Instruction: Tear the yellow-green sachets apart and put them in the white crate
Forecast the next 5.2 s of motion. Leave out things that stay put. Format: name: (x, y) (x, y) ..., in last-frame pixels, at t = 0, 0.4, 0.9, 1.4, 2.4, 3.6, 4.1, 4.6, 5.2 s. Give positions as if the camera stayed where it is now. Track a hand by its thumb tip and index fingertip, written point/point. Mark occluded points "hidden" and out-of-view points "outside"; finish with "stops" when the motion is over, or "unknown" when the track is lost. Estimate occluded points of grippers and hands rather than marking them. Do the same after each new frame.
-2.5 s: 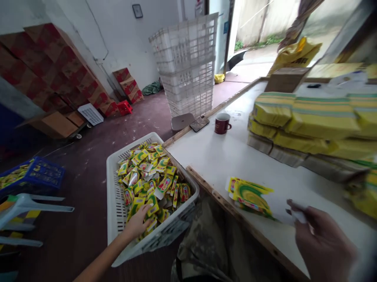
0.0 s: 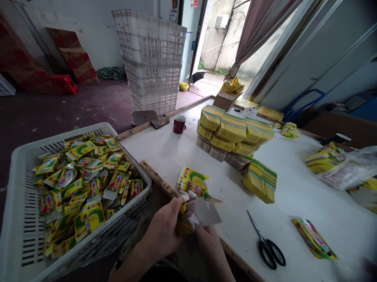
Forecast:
yellow-green carton sachet: (190, 215) (189, 214) (180, 210) (179, 208) (183, 205) (148, 181) (116, 160) stops
yellow-green carton sachet: hidden hidden hidden hidden hidden (195, 178) (196, 180) (166, 197) (161, 198)
left hand: (187, 229)/(187, 200) (186, 230)/(190, 208) (178, 218)/(178, 200) (174, 217)/(178, 198) (179, 200)/(175, 194) (142, 182)/(135, 178) (161, 189)/(156, 181) (154, 197)/(173, 190) (182, 206)/(173, 188)

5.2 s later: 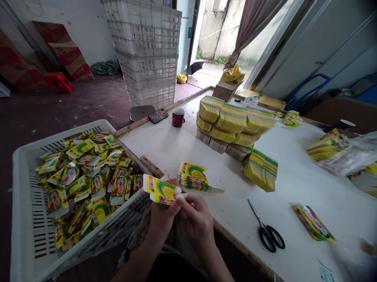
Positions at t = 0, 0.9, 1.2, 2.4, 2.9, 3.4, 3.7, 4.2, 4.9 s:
yellow-green carton sachet: (162, 191) (176, 190) (179, 200) hidden hidden (131, 161) hidden hidden hidden
yellow-green carton sachet: hidden hidden hidden hidden hidden (194, 174) (194, 174) (195, 172) (175, 198)
left hand: (182, 198)/(173, 181) (170, 187)/(175, 188) (148, 192)/(155, 168) unknown
right hand: (187, 207)/(178, 195) (185, 205)/(186, 206) (207, 204)/(196, 202) unknown

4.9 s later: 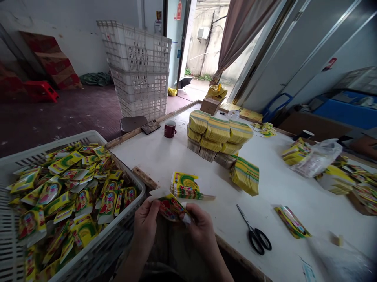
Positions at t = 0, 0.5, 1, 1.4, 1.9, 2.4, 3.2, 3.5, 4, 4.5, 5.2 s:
yellow-green carton sachet: (170, 208) (176, 210) (186, 220) (179, 217) (174, 210) (176, 210) (86, 194) stops
yellow-green carton sachet: hidden hidden hidden hidden (186, 181) (186, 181) (162, 200) (165, 204) (174, 208) (185, 215) (177, 216)
left hand: (158, 199)/(163, 195) (176, 223)/(174, 198) (180, 228)/(183, 207) (176, 223)/(176, 197) (172, 218)/(172, 198) (177, 218)/(172, 196) (154, 198)/(165, 191) (152, 202)/(163, 194) (177, 224)/(171, 191) (179, 228)/(184, 208) (174, 226)/(176, 206)
right hand: (183, 213)/(179, 210) (185, 213)/(193, 191) (190, 208)/(181, 196) (186, 217)/(182, 198) (184, 217)/(178, 206) (179, 220)/(191, 189) (174, 216)/(180, 195) (168, 225)/(173, 206) (188, 215)/(179, 212) (184, 207)/(177, 192) (184, 227)/(179, 213)

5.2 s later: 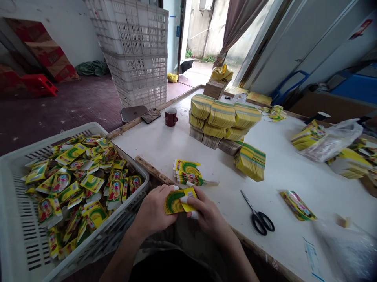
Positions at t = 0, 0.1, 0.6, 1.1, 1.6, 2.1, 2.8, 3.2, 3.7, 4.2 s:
yellow-green carton sachet: (180, 201) (181, 203) (124, 165) (105, 168) stops
yellow-green carton sachet: (188, 168) (188, 168) (188, 168) (172, 183) (174, 189) (181, 196) (187, 204) (182, 199) (177, 197) (179, 200)
left hand: (177, 211)/(178, 192) (178, 211)/(179, 193) (130, 178)/(141, 173) (168, 187)/(171, 180) (169, 187)/(172, 181) (184, 210)/(180, 184) (185, 219)/(187, 194) (179, 210)/(179, 189) (179, 209)/(177, 189) (175, 212)/(176, 190)
right hand: (186, 211)/(181, 199) (187, 214)/(183, 205) (198, 181)/(201, 167) (187, 193)/(191, 179) (184, 200)/(182, 192) (193, 197)/(202, 180) (183, 203)/(181, 183) (188, 203)/(188, 182) (184, 206)/(180, 199) (183, 212)/(181, 198)

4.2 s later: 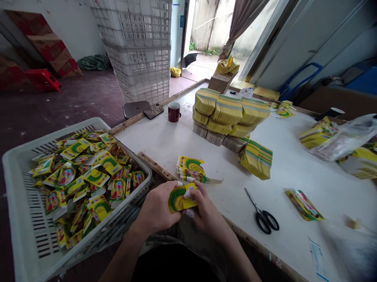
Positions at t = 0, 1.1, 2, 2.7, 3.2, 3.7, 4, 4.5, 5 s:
yellow-green carton sachet: (183, 197) (110, 169) stops
yellow-green carton sachet: (192, 166) (169, 185) (181, 191) (193, 204) (184, 194) (186, 192) (135, 168) (75, 181) (75, 181)
yellow-green carton sachet: hidden hidden hidden hidden (192, 165) (192, 165) (192, 165) (182, 176) (178, 185)
left hand: (178, 209)/(179, 186) (168, 184)/(176, 175) (185, 208)/(176, 176) (191, 214)/(192, 192) (180, 201)/(179, 184) (182, 204)/(184, 185) (143, 176)/(146, 168) (166, 183)/(170, 173) unknown
right hand: (186, 209)/(185, 195) (182, 200)/(188, 182) (193, 198)/(183, 193) (192, 198)/(188, 181) (192, 200)/(185, 183) (185, 205)/(189, 182) (201, 181)/(205, 166) (193, 188)/(196, 176) (181, 199)/(184, 188)

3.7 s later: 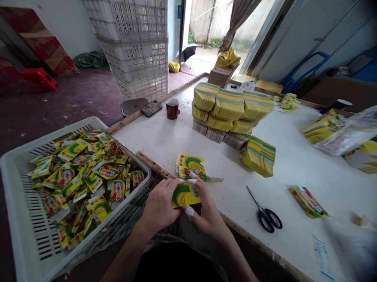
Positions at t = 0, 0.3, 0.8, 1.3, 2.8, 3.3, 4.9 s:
yellow-green carton sachet: (186, 193) (130, 170) (68, 186) (68, 186) (68, 186) (68, 186) hidden
yellow-green carton sachet: (191, 163) (191, 163) (181, 176) (176, 186) (187, 194) (186, 196) (76, 193)
yellow-green carton sachet: hidden hidden hidden (191, 164) (191, 164) (191, 164) (174, 187)
left hand: (182, 204)/(183, 185) (139, 178)/(144, 168) (164, 184)/(169, 173) unknown
right hand: (185, 206)/(189, 182) (201, 181)/(205, 164) (193, 188)/(196, 176) (180, 200)/(183, 188) (195, 198)/(194, 176) (190, 208)/(187, 195) (174, 207)/(178, 188)

